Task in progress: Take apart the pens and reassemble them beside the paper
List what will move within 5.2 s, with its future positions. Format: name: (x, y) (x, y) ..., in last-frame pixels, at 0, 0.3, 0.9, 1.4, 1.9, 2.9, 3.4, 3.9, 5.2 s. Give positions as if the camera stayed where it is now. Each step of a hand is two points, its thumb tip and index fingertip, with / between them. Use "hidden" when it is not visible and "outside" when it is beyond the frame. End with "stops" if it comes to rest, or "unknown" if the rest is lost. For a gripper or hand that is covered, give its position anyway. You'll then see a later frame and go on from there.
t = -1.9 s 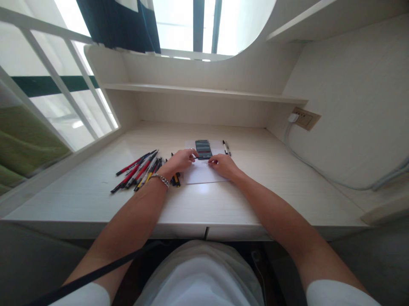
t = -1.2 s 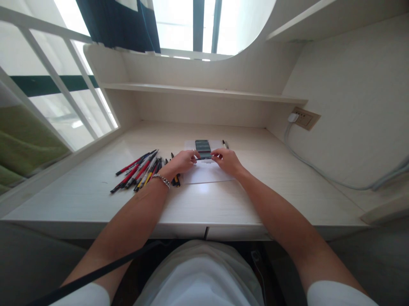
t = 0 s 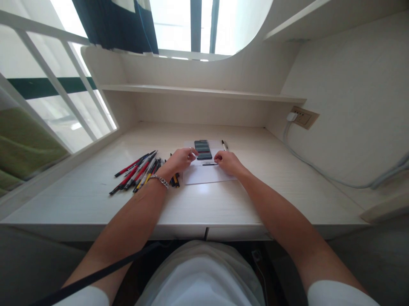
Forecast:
white and clear pen: (196, 156) (204, 159) (205, 163) (205, 160) (200, 159) (199, 158) (205, 159) (203, 165) (205, 162)
left hand: (194, 159)/(198, 156) (201, 161)/(204, 159) (205, 164)/(206, 163) (202, 163)/(207, 162) (199, 161)/(204, 160) (200, 160)/(201, 159) (202, 163)/(205, 158) (204, 171)/(204, 168) (204, 164)/(203, 163)
right hand: (216, 161)/(214, 161) (209, 161)/(206, 162) (206, 167)/(201, 167) (209, 164)/(205, 161) (210, 167)/(207, 166) (209, 165)/(209, 165) (207, 165)/(207, 160) (212, 167)/(210, 168) (209, 163)/(207, 162)

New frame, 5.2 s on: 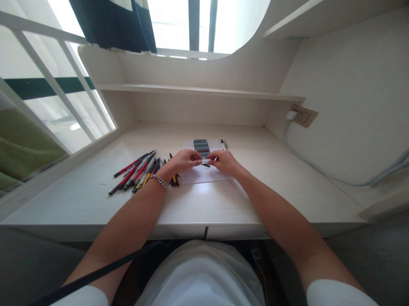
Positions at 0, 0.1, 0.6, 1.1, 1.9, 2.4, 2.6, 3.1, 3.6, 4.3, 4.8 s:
white and clear pen: (204, 161) (201, 160) (204, 160) (205, 159) (200, 157) (201, 157) (202, 158) (204, 158) (205, 155) (198, 154) (197, 151)
thin black ink refill: (206, 164) (206, 164) (206, 164) (206, 164) (206, 164) (206, 164) (206, 164) (206, 164) (206, 164) (208, 166) (212, 147)
small black pen part: (207, 166) (207, 166) (207, 166) (207, 166) (208, 165) (209, 155) (207, 156) (207, 157) hidden hidden hidden
left hand: (203, 163)/(202, 162) (202, 162)/(200, 161) (202, 162)/(200, 160) (204, 165)/(203, 162) (204, 158)/(201, 156) (202, 160)/(202, 157) (202, 161)/(202, 158) (203, 163)/(203, 160) (205, 161)/(204, 158) (203, 156)/(200, 154) (198, 155)/(198, 152)
right hand: (208, 163)/(206, 161) (209, 165)/(207, 164) (210, 160)/(208, 162) (209, 157)/(206, 158) (210, 165)/(208, 166) (213, 156)/(210, 157) (212, 155)/(209, 156) (211, 157)/(208, 157) (209, 157)/(207, 155) (213, 166)/(212, 167) (222, 149)/(218, 149)

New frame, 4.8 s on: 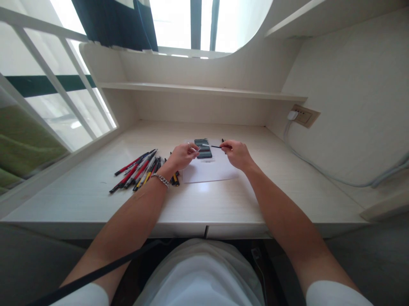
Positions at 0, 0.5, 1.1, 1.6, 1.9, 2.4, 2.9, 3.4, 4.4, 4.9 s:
thin black ink refill: (213, 146) (209, 154) (207, 150) (205, 148) (206, 150) (206, 153) stops
right hand: (223, 148)/(219, 148) (218, 151)/(213, 152) (219, 144)/(216, 148) (209, 161)/(208, 161) (209, 163)/(209, 164) (217, 150)/(214, 150) (219, 150)/(215, 150) (214, 156)/(211, 150) (209, 160)/(208, 158) (210, 161)/(208, 159)

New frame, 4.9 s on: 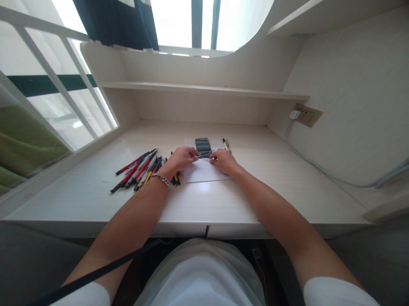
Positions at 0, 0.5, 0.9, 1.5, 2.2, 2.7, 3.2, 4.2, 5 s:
white and clear pen: (199, 156) (198, 155) (199, 155) (210, 155) (210, 159) (209, 158) (209, 157) (206, 156) (238, 148)
left hand: (198, 159)/(198, 156) (196, 158)/(197, 156) (197, 159)/(198, 157) (201, 160)/(202, 158) (202, 162)/(203, 159) (203, 162)/(203, 160) (203, 162)/(202, 159) (209, 164)/(209, 150) (203, 155)/(199, 150)
right hand: (211, 161)/(209, 159) (225, 149)/(221, 148) (224, 149)/(221, 148) (218, 153)/(214, 152) (214, 154)/(211, 159) (214, 154)/(213, 159) (214, 155)/(214, 160) (208, 164)/(202, 153) (245, 125)/(233, 140)

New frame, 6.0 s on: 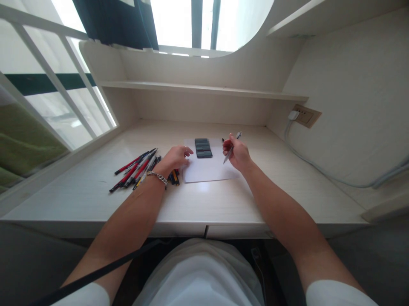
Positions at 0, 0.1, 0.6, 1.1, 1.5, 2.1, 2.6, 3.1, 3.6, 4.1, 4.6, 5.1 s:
white and clear pen: (232, 148) (226, 149) (214, 153) (210, 154) (210, 155) (214, 149) (208, 150) (205, 151) (206, 151) (235, 147) (231, 149) (230, 147)
left hand: (188, 164)/(193, 154) (188, 165)/(192, 155) (189, 166)/(192, 157) (189, 166)/(192, 156) (189, 166)/(192, 156) (201, 159)/(201, 153) (202, 153)/(201, 151) (200, 153)/(199, 148) (198, 147)/(195, 142) (198, 151)/(196, 148) stops
right hand: (233, 129)/(227, 143) (229, 132)/(223, 146) (205, 153)/(208, 155) (201, 157)/(202, 157) (202, 157)/(203, 158) (204, 147)/(208, 152) (219, 137)/(217, 146) (217, 141)/(214, 150) (218, 155)/(214, 153) (237, 150)/(238, 148) (232, 151)/(232, 150) (231, 151)/(230, 151)

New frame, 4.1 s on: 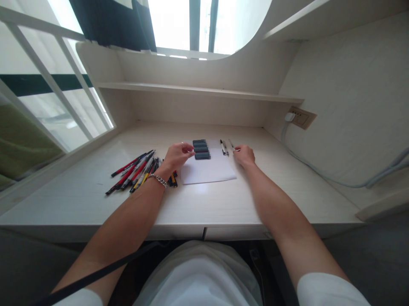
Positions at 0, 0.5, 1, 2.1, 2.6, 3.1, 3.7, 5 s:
red pen with black grip: (125, 167) (125, 167) (125, 167) (125, 167) (126, 165) (123, 159) (201, 158) (203, 164)
left hand: (195, 153)/(194, 150) (195, 154)/(194, 151) (193, 154)/(193, 152) (125, 161)/(123, 161) (127, 168)/(127, 168) (120, 166)/(119, 166) (192, 161)/(195, 162) (191, 157)/(193, 157)
right hand: (235, 152)/(235, 149) (229, 153)/(229, 152) (229, 152)/(228, 153) (201, 167)/(199, 169) (204, 168)/(201, 170) (206, 165)/(203, 166) (225, 149)/(223, 151) (214, 163)/(212, 161)

